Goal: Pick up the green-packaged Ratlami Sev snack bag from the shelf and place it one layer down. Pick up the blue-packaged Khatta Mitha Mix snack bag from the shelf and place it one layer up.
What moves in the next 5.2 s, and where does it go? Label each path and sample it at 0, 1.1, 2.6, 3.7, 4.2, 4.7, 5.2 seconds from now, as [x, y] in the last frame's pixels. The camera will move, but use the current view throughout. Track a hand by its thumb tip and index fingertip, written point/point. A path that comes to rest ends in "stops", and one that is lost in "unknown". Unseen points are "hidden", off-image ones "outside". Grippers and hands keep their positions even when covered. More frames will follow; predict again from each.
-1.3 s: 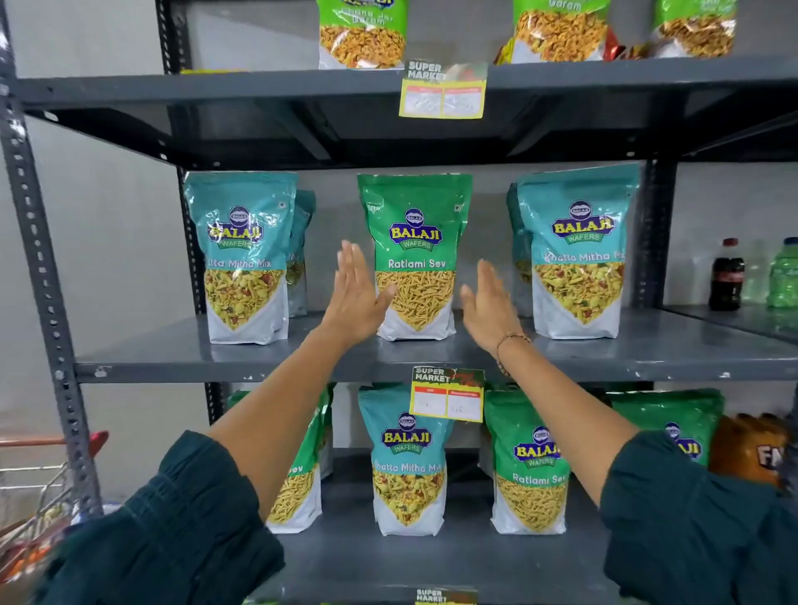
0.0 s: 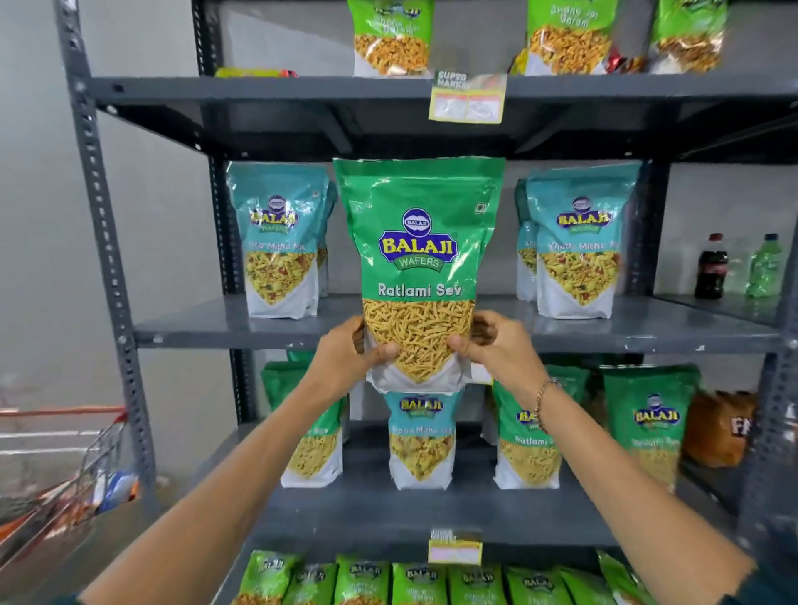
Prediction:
green Ratlami Sev snack bag: [419, 274] [352, 442] [345, 442] stops
blue Khatta Mitha Mix snack bag: [421, 428] [421, 428] [421, 412] [489, 462] [467, 348] [440, 243] [441, 240]
left hand: [402, 349]/[386, 334] [347, 488]/[318, 463] [402, 453]/[390, 443] [445, 520]/[434, 499] [419, 414]/[410, 392] [405, 306]/[395, 295] [413, 288]/[405, 279]
right hand: [445, 337]/[454, 319] [374, 488]/[382, 467] [430, 460]/[447, 448] [506, 533]/[525, 522] [492, 420]/[516, 408] [465, 303]/[483, 295] [459, 286]/[472, 278]

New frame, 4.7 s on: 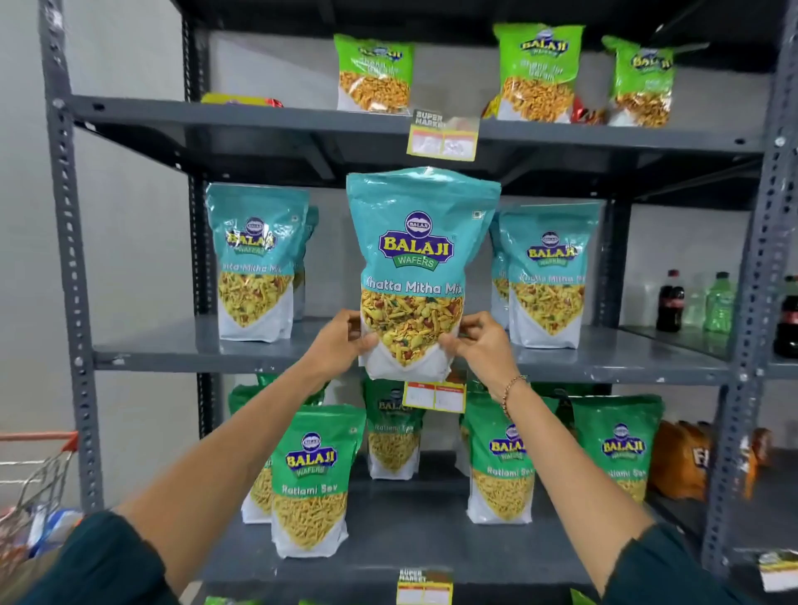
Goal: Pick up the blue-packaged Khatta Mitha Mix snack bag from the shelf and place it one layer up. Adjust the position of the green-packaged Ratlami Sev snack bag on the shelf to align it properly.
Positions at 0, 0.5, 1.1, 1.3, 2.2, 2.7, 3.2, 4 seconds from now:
green Ratlami Sev snack bag: [312, 480] [312, 480] [312, 480] [312, 480] [312, 480] [312, 480] [320, 468] [395, 448]
blue Khatta Mitha Mix snack bag: [414, 274] [417, 270] [415, 274] [415, 273] [410, 333] stops
left hand: [378, 335]/[369, 324] [388, 316]/[381, 307] [391, 316]/[383, 309] [392, 316]/[385, 310] [338, 411]/[348, 411] [284, 531]/[257, 513] [306, 522]/[285, 514] [387, 492]/[368, 478]
right hand: [438, 334]/[455, 326] [434, 316]/[446, 308] [435, 315]/[445, 308] [435, 315]/[446, 308] [392, 426]/[385, 420] [364, 542]/[362, 538] [336, 524]/[347, 500] [411, 495]/[417, 478]

